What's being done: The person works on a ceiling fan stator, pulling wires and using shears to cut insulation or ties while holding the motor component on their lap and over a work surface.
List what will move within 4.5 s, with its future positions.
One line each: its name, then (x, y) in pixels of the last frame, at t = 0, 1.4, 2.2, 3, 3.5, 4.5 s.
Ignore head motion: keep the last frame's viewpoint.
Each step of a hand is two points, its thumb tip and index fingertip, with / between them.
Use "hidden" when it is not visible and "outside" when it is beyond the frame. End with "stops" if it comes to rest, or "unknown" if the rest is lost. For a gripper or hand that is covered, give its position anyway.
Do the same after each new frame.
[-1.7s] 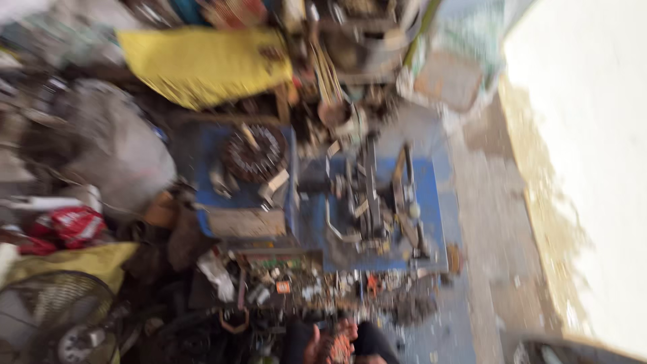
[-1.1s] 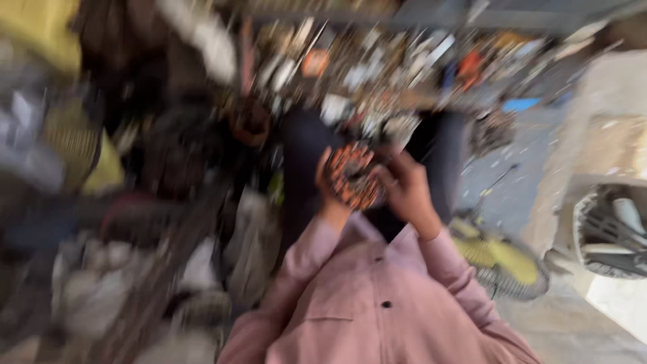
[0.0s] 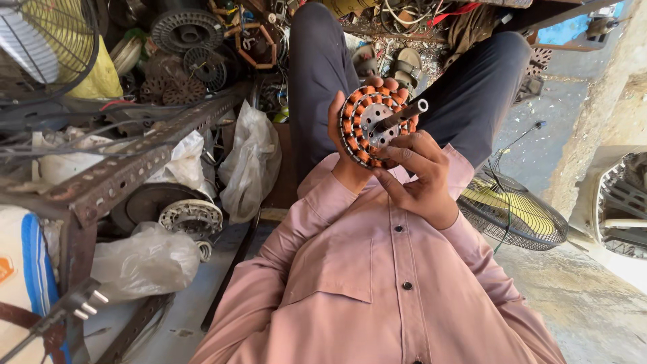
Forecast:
copper-wound fan stator with shaft: (376, 126) (453, 137) (456, 144) (513, 173) (517, 172) (423, 147)
large black ribbed plastic spool: hidden outside outside (253, 22) (408, 142) (420, 137)
left hand: (338, 93)/(378, 85) outside outside (250, 93)/(237, 65) (371, 171)/(374, 166) (385, 120)/(382, 101)
right hand: (377, 169)/(380, 150) (495, 136)/(481, 134) (501, 141)/(491, 142) (556, 179)/(547, 164) (552, 183)/(533, 165) (429, 155)/(434, 136)

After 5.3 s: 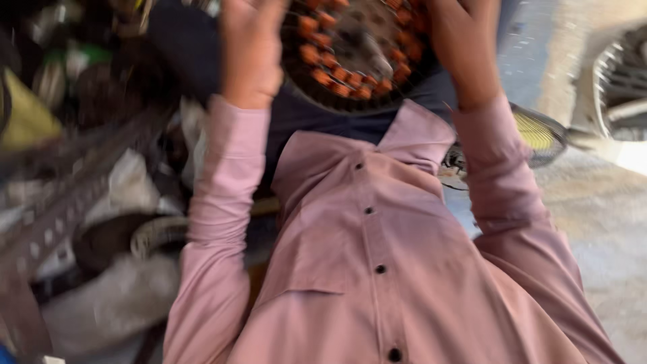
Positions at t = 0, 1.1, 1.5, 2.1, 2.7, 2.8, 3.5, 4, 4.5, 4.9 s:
copper-wound fan stator with shaft: (361, 35) (361, 35) (361, 35) (364, 102) (361, 96) (358, 90) (350, 79) (352, 75) (351, 68) (347, 66)
large black ribbed plastic spool: (359, 45) (341, 95) (346, 100) (355, 94) (351, 88) stops
left hand: outside (293, 81)/(292, 62) (318, 120)/(310, 83) (374, 122)/(370, 108) (329, 51)/(348, 43) (325, 61)/(335, 41) (345, 94)/(336, 86) (342, 91)/(335, 88) (336, 93)/(327, 91) (335, 98)/(326, 92)
right hand: outside (367, 48)/(367, 27) (422, 46)/(416, 28) (412, 90)/(409, 78) (395, 80)/(374, 69) (392, 73)/(371, 68) (370, 81)/(376, 57) outside outside outside

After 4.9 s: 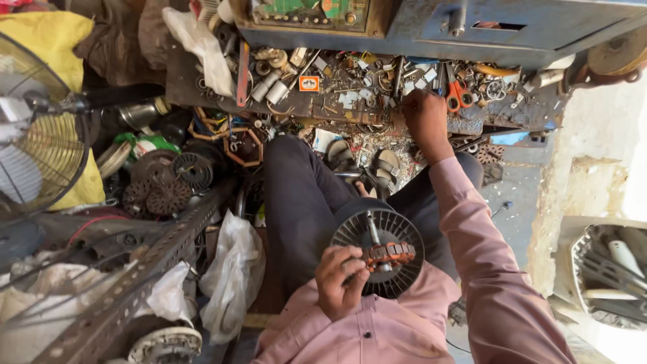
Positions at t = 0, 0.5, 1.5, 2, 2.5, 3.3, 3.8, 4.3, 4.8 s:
orange-handled scissors: (457, 92) (457, 92) (457, 92) (451, 83) (447, 237) (398, 324) (405, 308) (436, 103) (416, 76)
thin dark insulation sleeve: hidden (392, 220) hidden hidden (347, 270) (378, 296) (367, 284) (329, 260) (326, 259)
left hand: (369, 269)/(361, 262) (393, 233)/(389, 221) (343, 271)/(343, 278) (322, 255)/(324, 266) (353, 268)/(358, 273) (384, 297)/(383, 298) (372, 285)/(371, 291) (337, 259)/(335, 253) (333, 260)/(333, 255)
right hand: (406, 98)/(406, 98) (405, 219)/(410, 212) (436, 171)/(428, 172) (447, 80)/(453, 81) (441, 253)/(440, 229) (388, 342)/(391, 305) (407, 322)/(406, 304) (437, 115)/(445, 97) (420, 83)/(420, 66)

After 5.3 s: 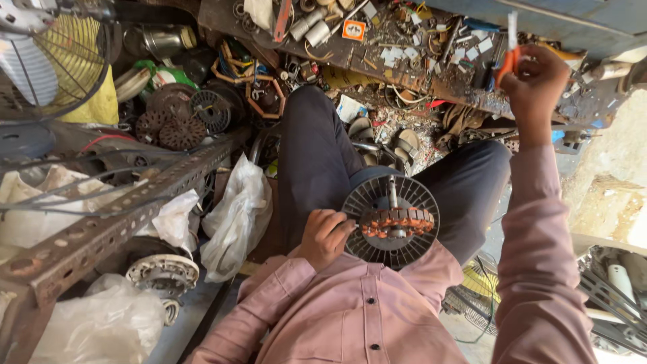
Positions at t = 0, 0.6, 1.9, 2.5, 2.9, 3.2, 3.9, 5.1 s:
orange-handled scissors: (511, 56) (520, 230) (417, 320) (425, 294) (437, 275) (524, 174) (488, 77) (487, 49)
thin dark insulation sleeve: (344, 223) (348, 216) (401, 279) (393, 256) (371, 247) (348, 220) stops
left hand: (351, 228)/(352, 222) (347, 225)/(352, 214) (408, 278)/(405, 274) (403, 259)/(399, 257) (379, 241)/(374, 244) (353, 212)/(351, 210) (348, 220)/(353, 211) (339, 221)/(344, 214)
right hand: (506, 74)/(515, 54) (500, 223)/(536, 217) (395, 330)/(403, 292) (409, 304)/(415, 285) (422, 296)/(430, 276) (493, 187)/(513, 180) (490, 81)/(503, 77) (479, 60)/(492, 45)

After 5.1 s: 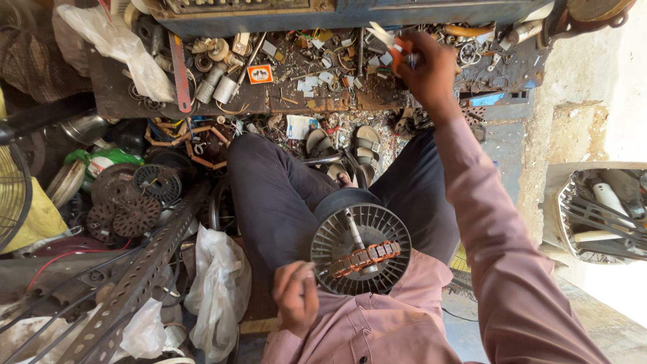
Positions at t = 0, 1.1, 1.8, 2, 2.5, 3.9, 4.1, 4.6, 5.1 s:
orange-handled scissors: (395, 48) outside (402, 301) (396, 309) (390, 335) (402, 334) (403, 328) (435, 160) (379, 56)
thin dark insulation sleeve: (313, 269) hidden hidden hidden (374, 331) (372, 323) (369, 318) (309, 300) (315, 279)
left hand: (307, 272)/(310, 264) (392, 344)/(391, 332) (379, 337)/(385, 331) (380, 337)/(380, 335) (379, 335)/(376, 331) (385, 330)/(381, 324) (381, 324)/(378, 319) (311, 290)/(307, 291) (317, 273)/(316, 272)
right hand: (394, 54)/(402, 35) outside (386, 322)/(391, 290) (382, 323)/(391, 301) (381, 362)/(380, 320) (397, 362)/(395, 329) (400, 353)/(401, 325) (430, 175)/(434, 169) (382, 66)/(383, 42)

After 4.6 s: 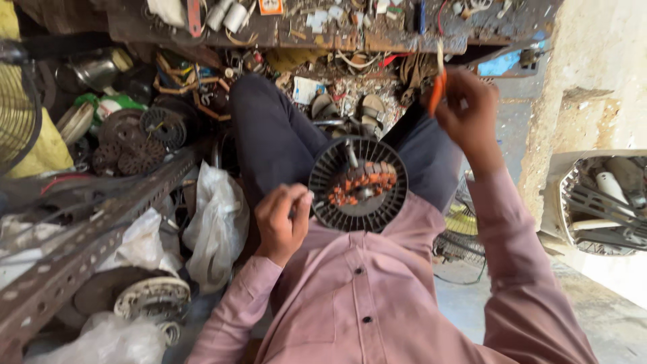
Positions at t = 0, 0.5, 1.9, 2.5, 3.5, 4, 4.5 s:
orange-handled scissors: (439, 81) outside outside (397, 260) (390, 257) (424, 203) (373, 50)
thin dark insulation sleeve: (306, 200) (314, 201) (308, 206) hidden (359, 230) (323, 210) (319, 211)
left hand: (309, 190)/(306, 192) (317, 197)/(315, 195) (310, 205)/(309, 203) (380, 227)/(381, 225) (371, 230)/(369, 229) (329, 208)/(329, 210) (328, 205)/(322, 199)
right hand: (433, 97)/(437, 91) (395, 1)/outside outside (392, 248)/(394, 238) (386, 279)/(391, 258) (414, 219)/(418, 209) (379, 68)/(377, 39)

